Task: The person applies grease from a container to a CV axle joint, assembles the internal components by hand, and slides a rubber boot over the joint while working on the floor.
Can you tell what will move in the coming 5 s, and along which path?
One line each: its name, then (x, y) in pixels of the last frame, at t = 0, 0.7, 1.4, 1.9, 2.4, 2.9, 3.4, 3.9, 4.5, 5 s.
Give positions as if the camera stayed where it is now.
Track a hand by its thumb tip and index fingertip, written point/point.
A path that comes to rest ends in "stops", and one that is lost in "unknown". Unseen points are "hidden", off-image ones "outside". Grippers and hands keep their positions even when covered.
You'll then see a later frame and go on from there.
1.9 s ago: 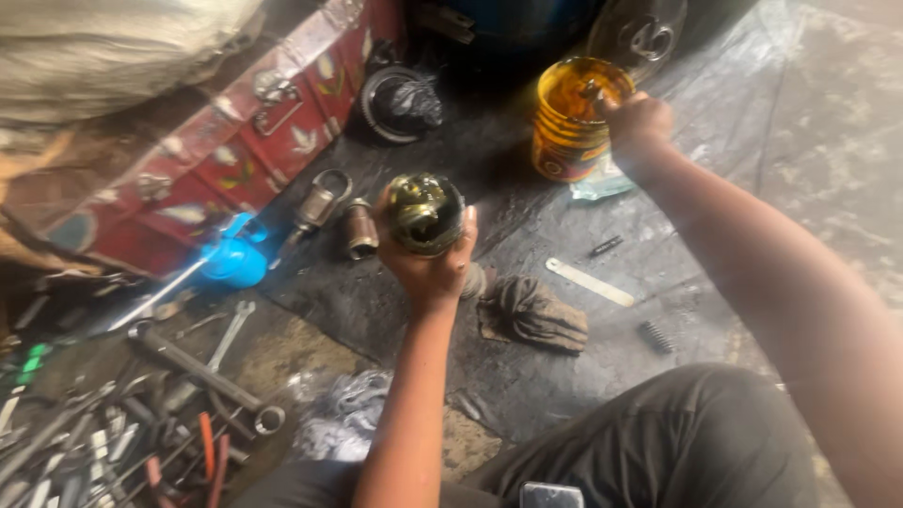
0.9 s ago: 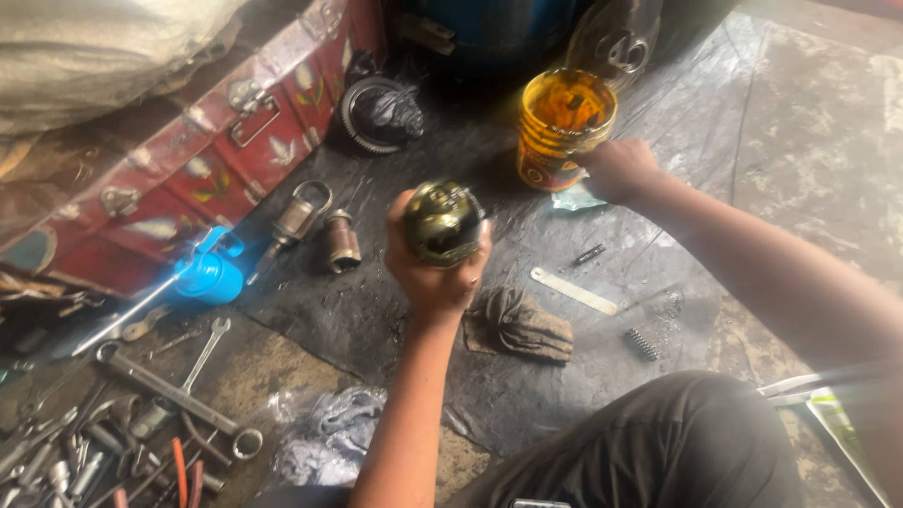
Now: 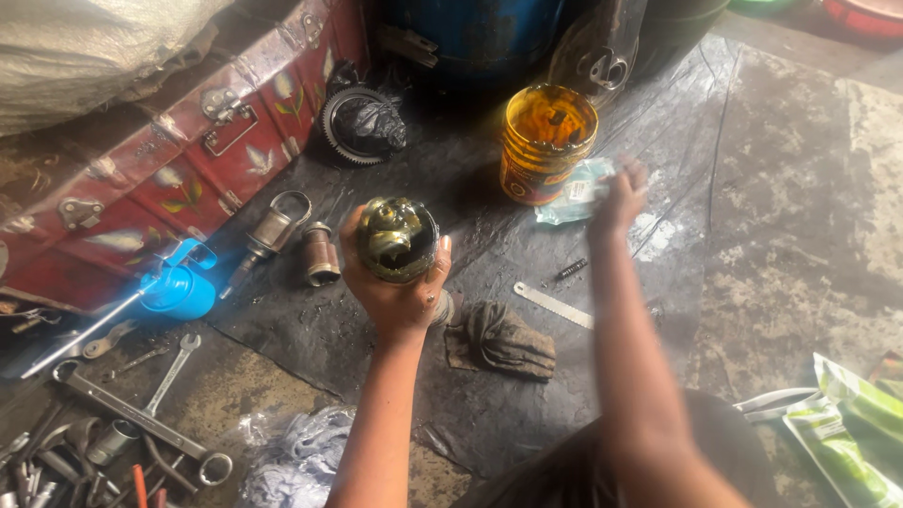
greasy CV axle with joint and rubber boots: (397, 240) (448, 253) (437, 258) (447, 259) (484, 262) (450, 228) (405, 232) (450, 231) (483, 216) (452, 227)
left hand: (446, 245)/(380, 207) (491, 263)/(433, 220) (479, 272)/(415, 230) (476, 269)/(421, 232) (522, 283)/(461, 236) (496, 238)/(444, 194) (447, 234)/(388, 232) (490, 251)/(441, 201) (510, 260)/(454, 195) (483, 232)/(435, 215)
right hand: (613, 170)/(622, 149) (608, 231)/(595, 193) (529, 240)/(462, 248) (523, 257)/(452, 266) (522, 259)/(480, 272) (497, 243)/(470, 246) (448, 272)/(402, 257) (494, 250)/(443, 240) (500, 262)/(480, 249) (463, 289)/(439, 228)

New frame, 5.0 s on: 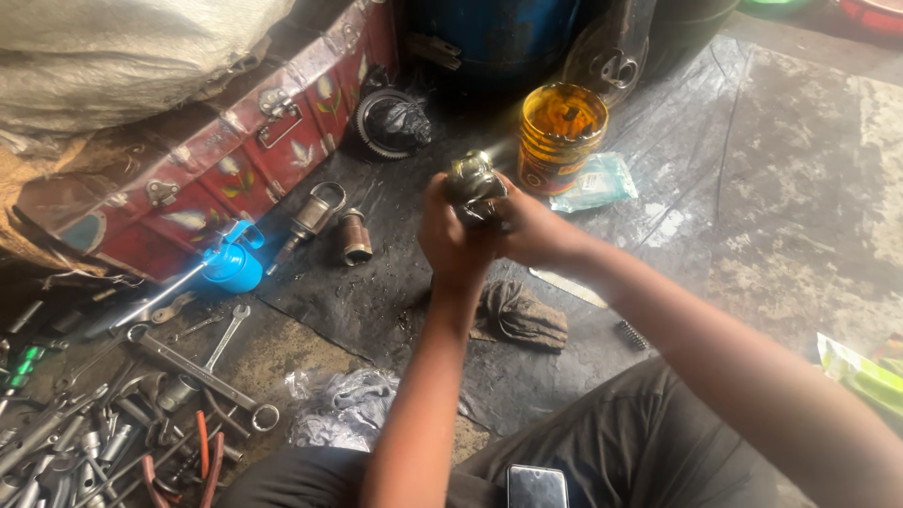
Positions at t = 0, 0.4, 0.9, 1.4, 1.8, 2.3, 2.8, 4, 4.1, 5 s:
greasy CV axle with joint and rubber boots: (476, 190) (470, 184) (476, 224) (446, 206) (451, 201) (462, 208) (456, 207) (508, 227) (509, 233) (506, 201)
left hand: (500, 192)/(463, 177) (488, 190)/(454, 173) (509, 230)/(456, 197) (484, 207)/(429, 185) (485, 204)/(433, 181) (492, 212)/(442, 185) (494, 210)/(439, 186) (533, 231)/(486, 209) (538, 236)/(486, 212) (524, 205)/(492, 183)
right hand: (484, 245)/(464, 195) (498, 239)/(461, 198) (574, 218)/(555, 168) (620, 163)/(595, 119) (643, 161)/(599, 117) (583, 165)/(588, 154) (651, 133)/(599, 124) (550, 233)/(513, 240) (556, 229)/(534, 246) (546, 231)/(494, 214)

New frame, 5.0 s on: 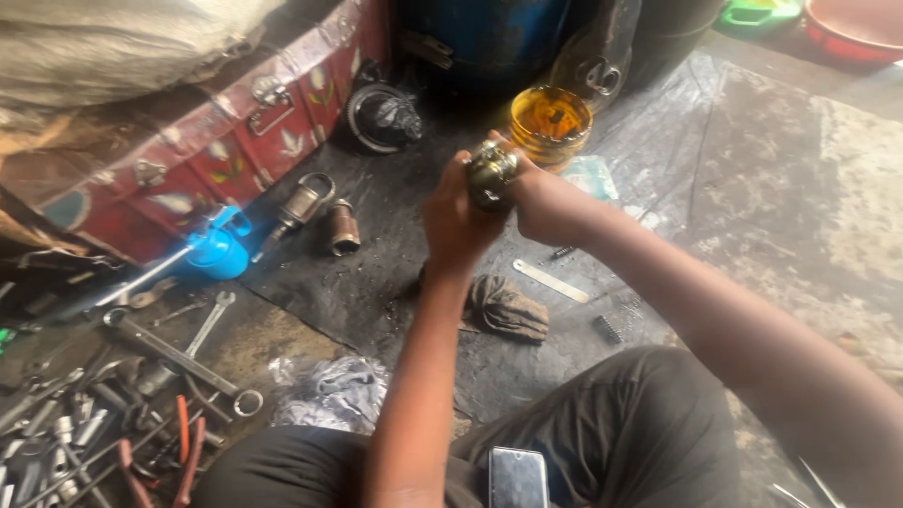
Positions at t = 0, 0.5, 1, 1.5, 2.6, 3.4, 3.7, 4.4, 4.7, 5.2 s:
greasy CV axle with joint and rubber boots: (492, 176) (488, 175) (482, 179) (485, 184) (480, 179) (440, 206) (435, 175) (444, 143) (456, 200) (508, 216)
left hand: (510, 180)/(479, 157) (514, 188)/(459, 161) (505, 200)/(476, 149) (512, 212)/(455, 161) (512, 201)/(473, 149) (469, 238)/(435, 170) (463, 176)/(425, 151) (472, 159)/(440, 130) (487, 221)/(431, 181) (523, 239)/(489, 190)
right hand: (530, 208)/(480, 190) (499, 228)/(469, 186) (509, 221)/(470, 205) (506, 220)/(473, 196) (500, 206)/(469, 180) (467, 234)/(427, 216) (465, 217)/(423, 180) (472, 178)/(447, 151) (481, 239)/(443, 201) (536, 265)/(511, 225)

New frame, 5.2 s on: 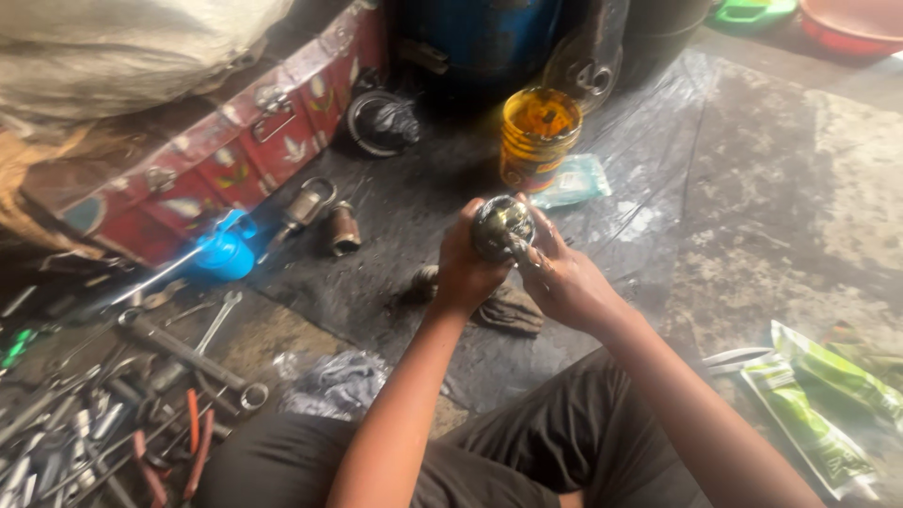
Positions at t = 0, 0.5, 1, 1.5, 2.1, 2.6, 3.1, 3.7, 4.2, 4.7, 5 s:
greasy CV axle with joint and rubber boots: (502, 227) (411, 203) (373, 194) (389, 188) (381, 195) (381, 193) (385, 193) (375, 190) (357, 194) (389, 193) (408, 189)
left hand: (518, 249)/(485, 203) (451, 204)/(404, 181) (412, 192)/(355, 180) (428, 190)/(369, 169) (417, 196)/(364, 177) (423, 193)/(369, 173) (426, 196)/(369, 174) (418, 191)/(364, 173) (399, 189)/(355, 183) (427, 192)/(375, 172) (444, 195)/(400, 172)
right hand: (528, 273)/(504, 235) (555, 214)/(572, 179) (593, 158)/(575, 120) (599, 199)/(577, 158) (576, 172)/(585, 128) (623, 131)/(575, 120) (587, 185)/(604, 157) (569, 149)/(571, 137) (522, 145)/(525, 123) (490, 173)/(509, 127) (497, 193)/(501, 141)

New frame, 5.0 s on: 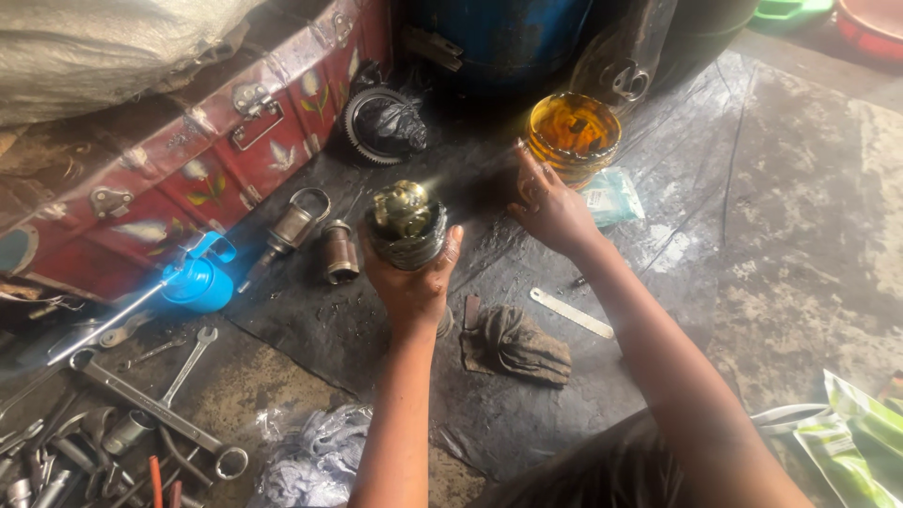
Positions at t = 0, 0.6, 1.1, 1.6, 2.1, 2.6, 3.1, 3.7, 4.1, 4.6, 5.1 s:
greasy CV axle with joint and rubber boots: (406, 224) (416, 223) (443, 230) (431, 234) (416, 224) (411, 223) (419, 230) (430, 227) (425, 222) (433, 236) (451, 247)
left hand: (456, 233)/(395, 199) (464, 234)/(411, 202) (488, 246)/(432, 204) (476, 246)/(419, 204) (463, 238)/(413, 204) (462, 233)/(408, 199) (467, 243)/(418, 209) (479, 243)/(426, 204) (474, 239)/(427, 203) (478, 255)/(428, 209) (486, 284)/(445, 215)
right hand: (514, 211)/(521, 146) (517, 213)/(528, 162) (518, 144)/(518, 141) (601, 172)/(583, 147) (600, 188)/(610, 140) (556, 178)/(574, 155) (629, 185)/(604, 144) (605, 226)/(609, 160) (651, 188)/(620, 158) (544, 290)/(516, 222) (525, 267)/(477, 270)

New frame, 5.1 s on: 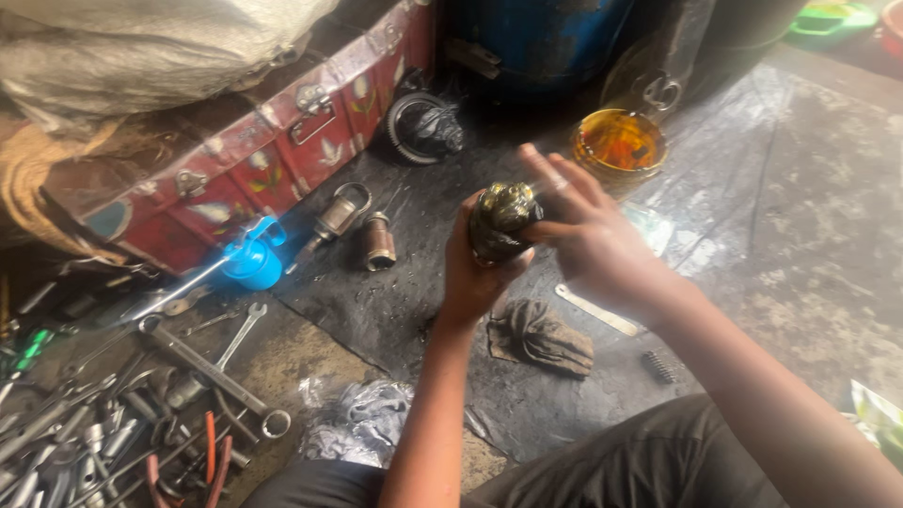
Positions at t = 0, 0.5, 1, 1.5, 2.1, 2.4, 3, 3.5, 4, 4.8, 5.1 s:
greasy CV axle with joint and rubber boots: (504, 222) (511, 230) (499, 219) (473, 205) (461, 216) (462, 225) (480, 220) (478, 199) (487, 193) (464, 201) (484, 212)
left hand: (532, 254)/(501, 194) (537, 264)/(519, 209) (537, 234)/(509, 187) (508, 223)/(481, 188) (500, 221)/(455, 192) (502, 240)/(467, 208) (522, 241)/(485, 201) (512, 229)/(490, 177) (507, 231)/(492, 174) (485, 231)/(464, 183) (501, 238)/(477, 184)
right hand: (567, 243)/(524, 244) (552, 249)/(497, 248) (548, 232)/(516, 240) (545, 189)/(488, 200) (500, 233)/(461, 226) (504, 223)/(490, 219) (492, 239)/(448, 195) (477, 225)/(438, 163) (485, 218)/(472, 181) (580, 204)/(591, 162) (617, 185)/(632, 148)

